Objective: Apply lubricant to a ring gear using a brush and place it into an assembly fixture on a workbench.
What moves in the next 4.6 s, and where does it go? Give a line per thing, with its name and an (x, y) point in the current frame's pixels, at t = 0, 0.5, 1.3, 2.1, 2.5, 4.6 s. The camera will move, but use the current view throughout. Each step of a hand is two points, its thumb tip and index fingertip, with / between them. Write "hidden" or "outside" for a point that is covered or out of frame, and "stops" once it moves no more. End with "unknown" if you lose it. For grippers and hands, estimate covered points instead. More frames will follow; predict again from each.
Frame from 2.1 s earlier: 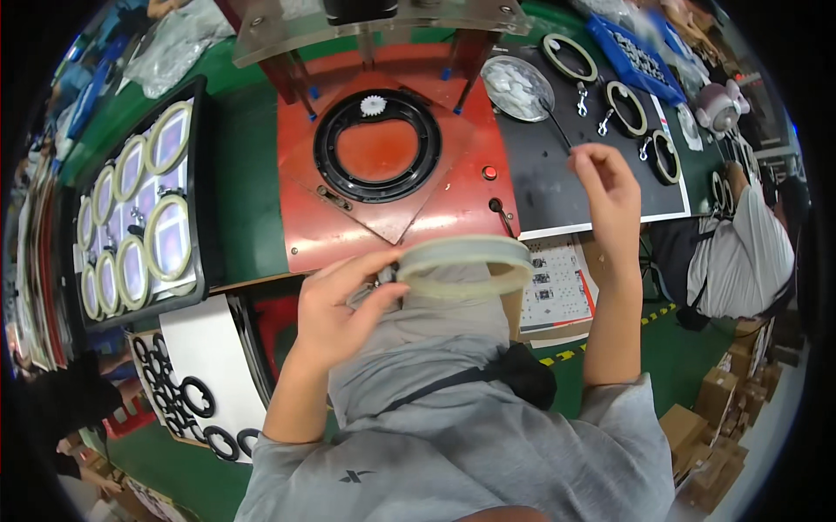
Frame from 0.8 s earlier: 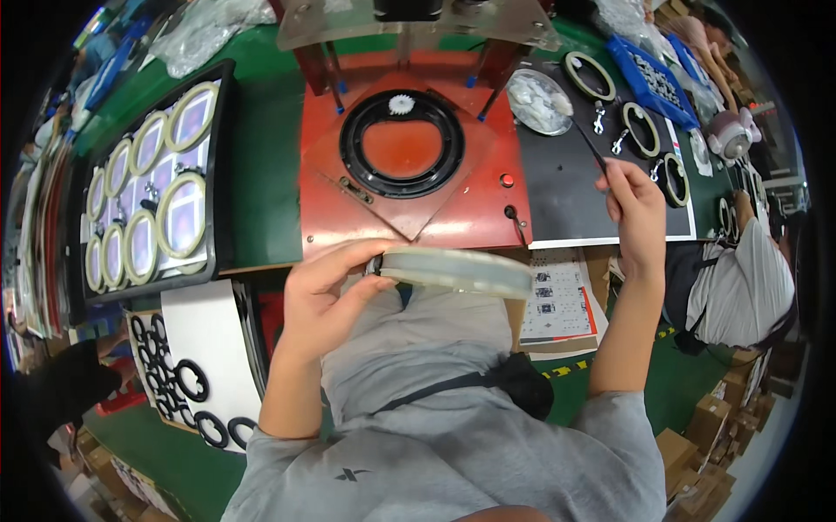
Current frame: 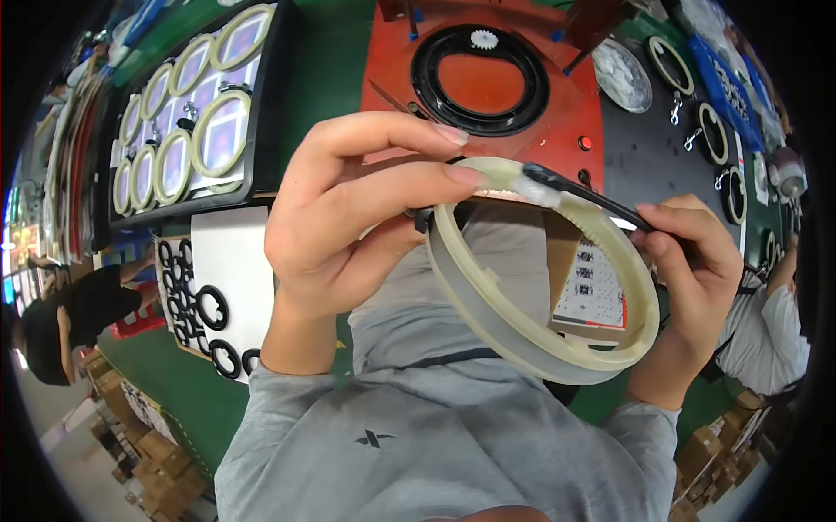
cream ring gear with clasp: (542, 269) (516, 279) (491, 252) (451, 141) (504, 68) (459, 52)
black grease brush: (601, 205) (585, 213) (692, 156) (655, 125) (639, 125) (639, 125)
left hand: (450, 222)/(451, 173) (396, 231)/(416, 187) (399, 246)/(423, 213) (379, 144)/(373, 111) (464, 74)/(433, 67) (515, 83)/(483, 52)
right hand: (648, 240)/(645, 209) (662, 255)/(654, 228) (707, 193)/(688, 175) (667, 141)/(673, 133) (481, 124)/(498, 100) (712, 25)/(704, 14)

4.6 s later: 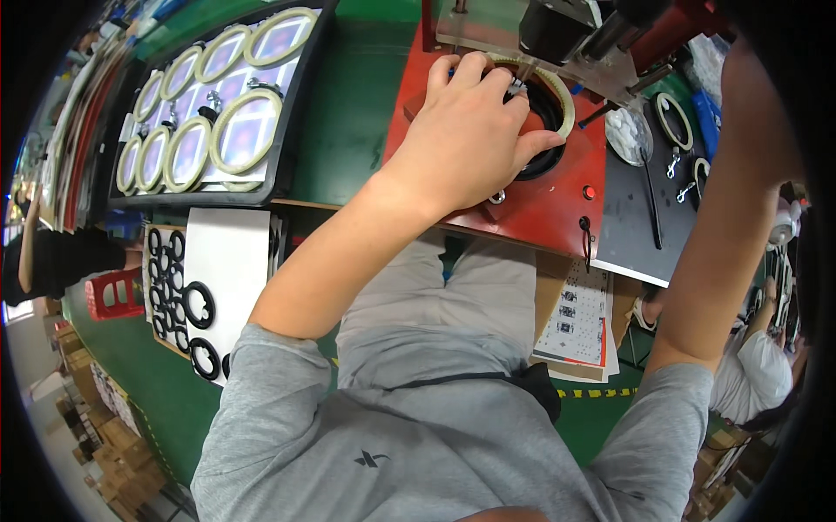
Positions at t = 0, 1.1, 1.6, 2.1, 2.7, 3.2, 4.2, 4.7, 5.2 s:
cream ring gear with clasp: (525, 102) (554, 116) (554, 116) (554, 116) (554, 116) (552, 115) (550, 115) (550, 115) (550, 129)
left hand: (570, 146)/(549, 107) (431, 127)/(438, 115) (435, 127)/(438, 113) (431, 122)/(433, 109) (444, 126)/(440, 107) (528, 169)/(533, 160) (499, 172)/(501, 164) (494, 187)/(507, 160) (478, 192)/(499, 159)

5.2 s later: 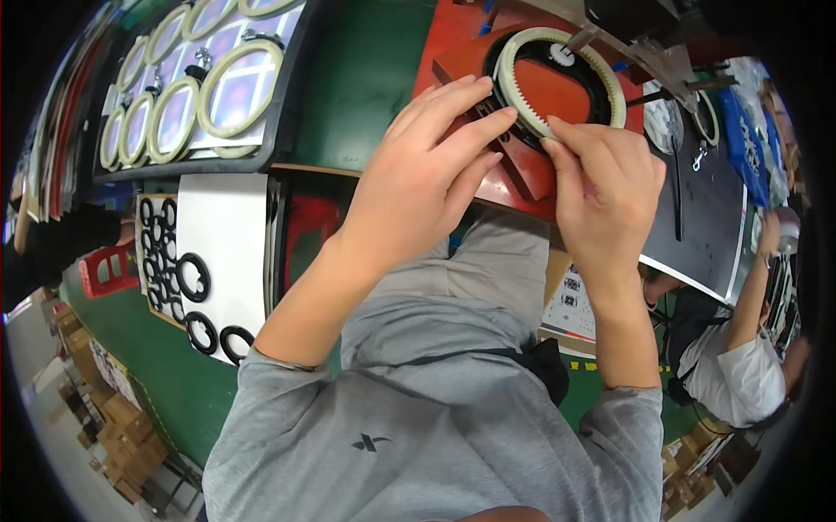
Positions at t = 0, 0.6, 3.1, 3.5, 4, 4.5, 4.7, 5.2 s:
cream ring gear with clasp: (562, 86) (557, 94) (574, 199) (633, 223) (722, 224) (739, 236) stops
black ring housing with white pinion: (550, 94) (550, 94) (571, 190) (630, 221) (719, 223) (734, 236) stops
black ring housing with white pinion: (193, 277) (193, 277) (193, 277) (193, 277) (193, 277) (193, 277) (192, 276) (266, 249)
left hand: (484, 153)/(510, 116) (501, 104)/(496, 83) (512, 240)/(513, 166) (572, 290)/(587, 248) (458, 259)/(456, 256) (245, 255)/(221, 254) (216, 263)/(191, 260) (261, 255)/(259, 233)

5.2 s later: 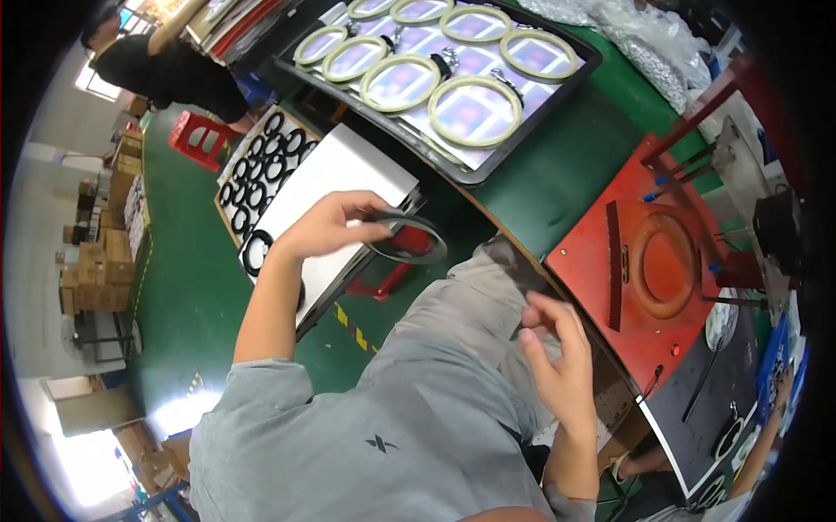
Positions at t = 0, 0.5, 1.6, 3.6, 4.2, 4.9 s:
black grease brush: (701, 380) (701, 380) (701, 380) (724, 347) (722, 365) (657, 385)
black ring housing with white pinion: (405, 236) (661, 275) (662, 264) stops
cream ring gear with clasp: (475, 111) (474, 111) (518, 128) (611, 332) (612, 342) (630, 402)
left hand: (383, 236)/(393, 218) (482, 102)/(520, 87) (501, 70)/(539, 59) (579, 312)/(591, 296) (577, 313)/(596, 296) (604, 336)/(642, 327)
right hand: (521, 337)/(533, 300) (642, 312)/(654, 271) (557, 353)/(569, 328) (717, 369)/(719, 368) (718, 391)/(716, 385) (670, 425)/(682, 406)

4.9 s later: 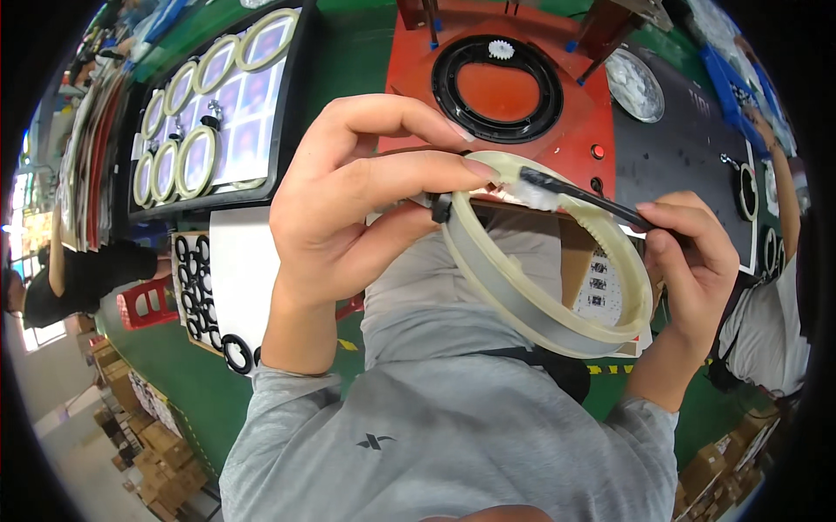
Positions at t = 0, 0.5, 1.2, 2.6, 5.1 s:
black grease brush: (594, 204) (595, 220) (606, 328) (662, 152) (662, 152)
cream ring gear with clasp: (546, 254) (511, 280) (511, 283) (507, 86) (503, 65)
left hand: (448, 214)/(460, 174) (425, 244)/(411, 193) (465, 283)/(494, 286) (455, 78)/(426, 77) (500, 99)/(488, 64)
right hand: (650, 232)/(645, 204) (673, 258)/(663, 233) (677, 311)/(656, 289) (471, 133)/(488, 103) unknown

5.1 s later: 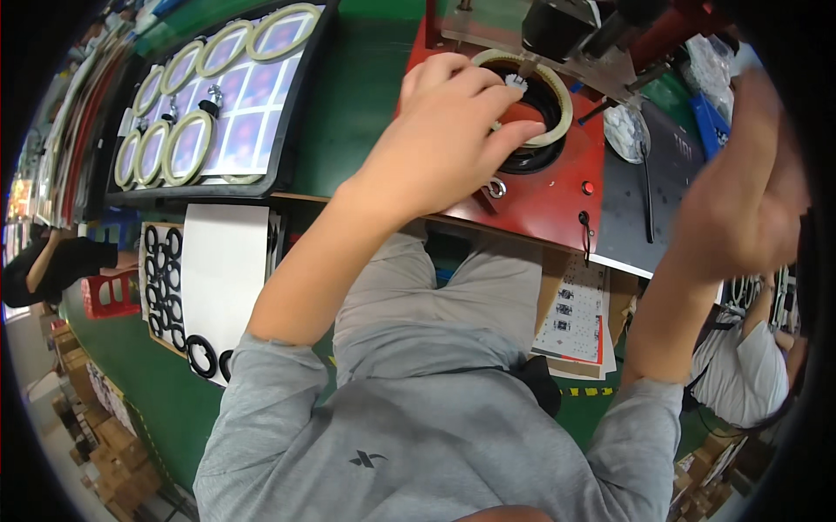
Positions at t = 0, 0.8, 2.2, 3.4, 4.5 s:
left hand: (519, 130)/(512, 95) (400, 127)/(400, 111) (503, 146)/(508, 133) (474, 158)/(480, 146) (460, 169)/(472, 136)

